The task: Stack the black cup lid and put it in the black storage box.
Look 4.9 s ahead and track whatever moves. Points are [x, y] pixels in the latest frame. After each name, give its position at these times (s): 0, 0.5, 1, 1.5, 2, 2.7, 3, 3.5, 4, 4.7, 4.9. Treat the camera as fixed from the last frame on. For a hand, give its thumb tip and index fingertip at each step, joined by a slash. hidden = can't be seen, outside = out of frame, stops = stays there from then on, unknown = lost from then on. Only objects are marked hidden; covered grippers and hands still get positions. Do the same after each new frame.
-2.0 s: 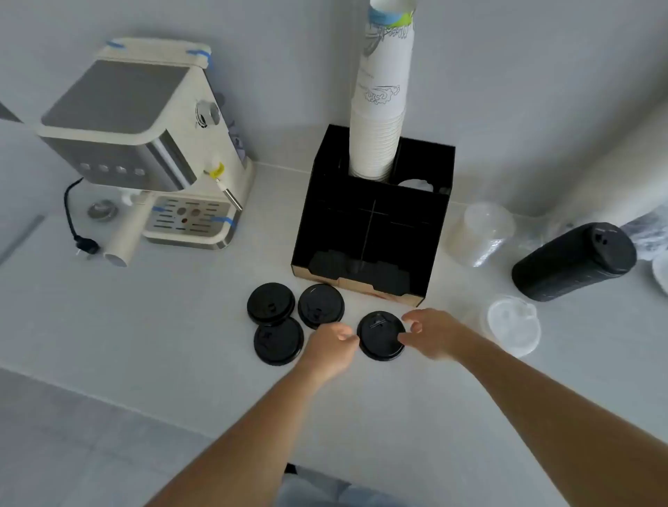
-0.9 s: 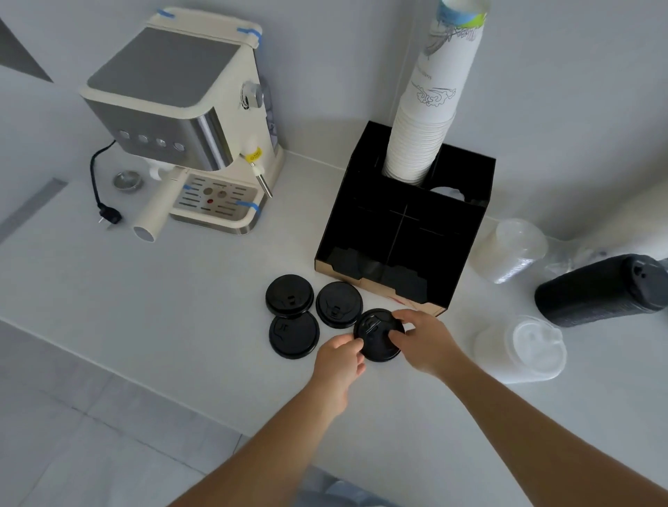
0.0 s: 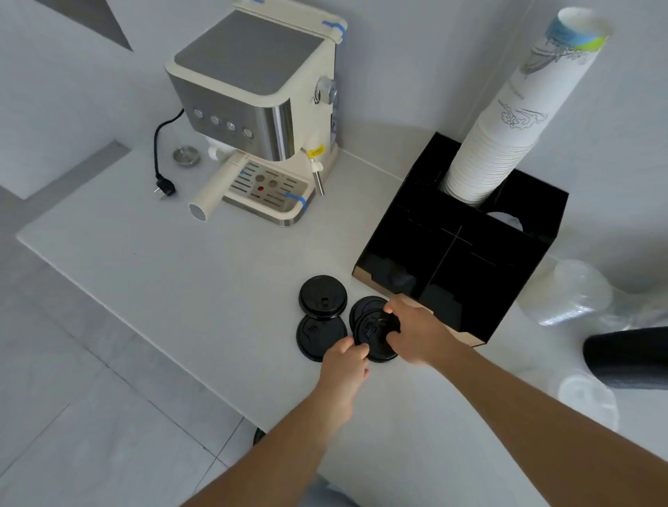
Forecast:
black cup lid: [377, 336] [391, 347] [379, 335] [377, 338] [386, 365] stops
black cup lid: [323, 297] [323, 297] [323, 297] [323, 297] [323, 297] [323, 297] [322, 296] [326, 292] [357, 312] [393, 390] [393, 374]
left hand: [365, 350]/[353, 338] [382, 371]/[383, 357] [383, 364]/[383, 363] [376, 350]/[359, 345] [366, 369]/[365, 378] [310, 309]/[317, 313] [300, 291]/[302, 296] [306, 286]/[304, 281] [349, 328]/[347, 319] [372, 391]/[368, 377] [373, 381]/[370, 369]
right hand: [393, 333]/[385, 309] [400, 338]/[391, 316] [394, 323]/[370, 307] [381, 317]/[367, 311] [402, 347]/[398, 352] [363, 306]/[363, 298] [345, 290]/[348, 283] [344, 287]/[347, 276] [365, 331]/[377, 300] [411, 375]/[411, 366] [409, 360]/[407, 350]

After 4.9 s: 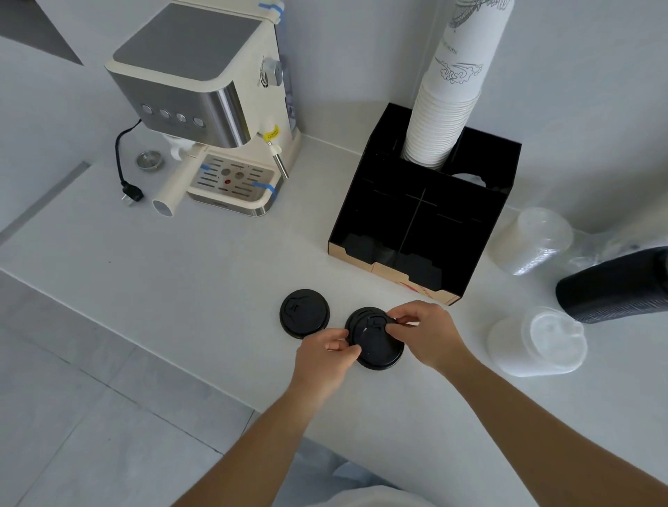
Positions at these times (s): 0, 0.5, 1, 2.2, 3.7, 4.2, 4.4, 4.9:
black cup lid: [377, 340] [370, 333] [370, 334] [304, 311] [315, 318] [343, 293] [356, 289] [367, 245]
left hand: [358, 348]/[354, 337] [351, 341]/[337, 358] [350, 341]/[338, 353] [297, 328]/[295, 346] [300, 333]/[291, 314] [321, 294]/[319, 277] [333, 287]/[330, 268] [345, 242]/[349, 232]
right hand: [390, 323]/[387, 315] [382, 316]/[379, 308] [384, 313]/[385, 325] [312, 295]/[306, 284] [330, 310]/[331, 298] [365, 297]/[367, 287] [376, 295]/[377, 285] [385, 249]/[390, 245]

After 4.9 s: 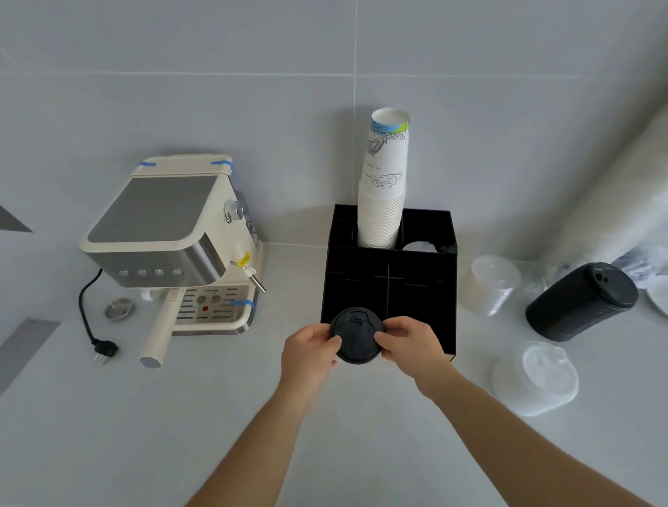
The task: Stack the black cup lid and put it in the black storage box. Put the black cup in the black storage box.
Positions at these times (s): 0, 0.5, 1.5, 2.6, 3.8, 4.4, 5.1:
black cup lid: [357, 335] [354, 313] [357, 323] stops
left hand: [337, 340]/[338, 329] [336, 292]/[348, 311] [342, 274]/[343, 298] [306, 309]/[327, 319] [562, 297]/[564, 301] [615, 285]/[564, 289] [591, 281]/[601, 284]
right hand: [375, 335]/[378, 328] [364, 295]/[365, 314] [365, 282]/[365, 308] [448, 309]/[430, 311] outside [623, 273]/[610, 267] [601, 287]/[592, 279]

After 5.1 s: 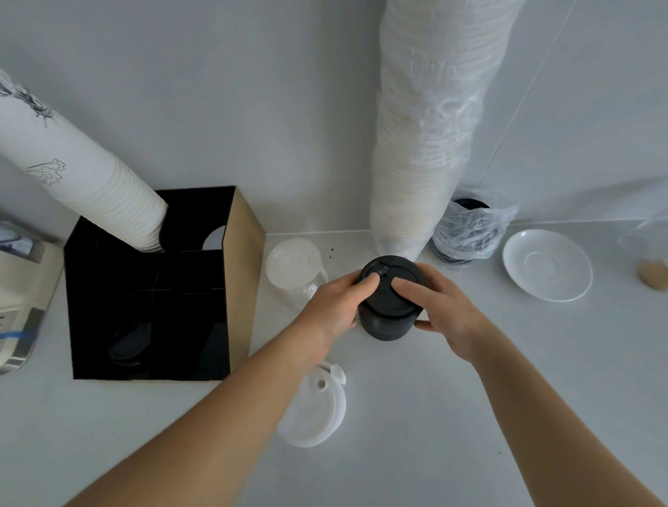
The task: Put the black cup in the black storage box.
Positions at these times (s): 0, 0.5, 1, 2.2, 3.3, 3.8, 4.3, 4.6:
tall black cup-shaped stack of lids: [391, 296] [400, 296] [408, 297] [235, 357] [92, 328] [98, 315] [106, 314] [107, 319]
left hand: [377, 276]/[388, 279] [360, 266]/[359, 304] [366, 259]/[376, 306] [111, 373]/[182, 385] outside/[58, 355] [8, 328]/[71, 329] [29, 323]/[83, 323] [31, 323]/[87, 319]
right hand: [392, 281]/[390, 268] [406, 281]/[398, 267] [428, 285]/[415, 266] [200, 374]/[195, 341] [21, 318]/[49, 295] [39, 299]/[86, 286] [52, 295]/[89, 286] [58, 301]/[94, 294]

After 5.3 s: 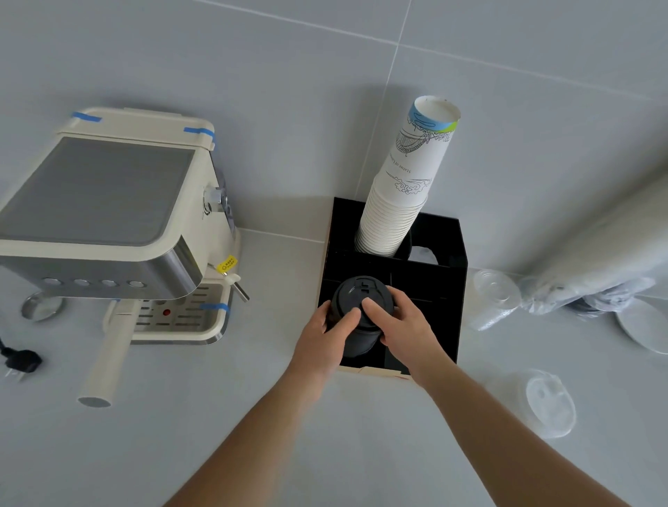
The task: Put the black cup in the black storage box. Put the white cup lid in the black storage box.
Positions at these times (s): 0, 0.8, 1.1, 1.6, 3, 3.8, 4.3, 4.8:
stack of white cup lids: [535, 402] [535, 402] [535, 402] [535, 402] [545, 401] [558, 351] [534, 265] [479, 215]
left hand: [357, 307]/[355, 299] [332, 314]/[320, 304] [326, 347]/[333, 338] [438, 363]/[446, 359] [536, 396]/[523, 390] [578, 356]/[538, 337] [532, 271]/[528, 265] [488, 208]/[470, 213]
right hand: [364, 298]/[370, 287] [390, 308]/[395, 293] [426, 323]/[419, 310] [589, 358]/[556, 354] [572, 405]/[542, 395] [587, 359]/[548, 341] [559, 262]/[541, 242] [504, 198]/[489, 184]

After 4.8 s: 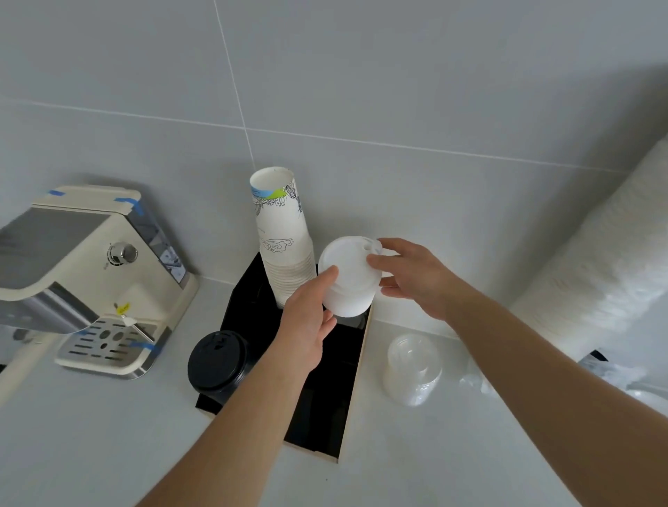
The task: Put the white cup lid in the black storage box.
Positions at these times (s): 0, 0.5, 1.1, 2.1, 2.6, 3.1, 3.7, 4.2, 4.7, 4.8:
stack of white cup lids: [350, 275] [345, 281] [347, 284] [345, 296] stops
stack of clear plastic lids: [412, 369] [412, 369] [412, 369] [412, 369] [412, 369] [412, 369] [414, 369] [411, 370] [414, 403] [415, 413]
left hand: [340, 268]/[336, 273] [338, 274]/[337, 278] [332, 263]/[337, 273] [333, 300]/[325, 310] [346, 340]/[350, 334] [390, 384]/[387, 381] [407, 376]/[398, 382] [403, 385]/[402, 383] [412, 432]/[408, 425] [414, 442]/[404, 432]
right hand: [366, 259]/[367, 244] [361, 268]/[356, 258] [358, 272]/[364, 263] [364, 282]/[372, 270] [420, 303]/[419, 294] [437, 349]/[440, 340] [422, 365]/[426, 355] [419, 366]/[416, 360] [419, 395]/[418, 381] [422, 407]/[419, 389]

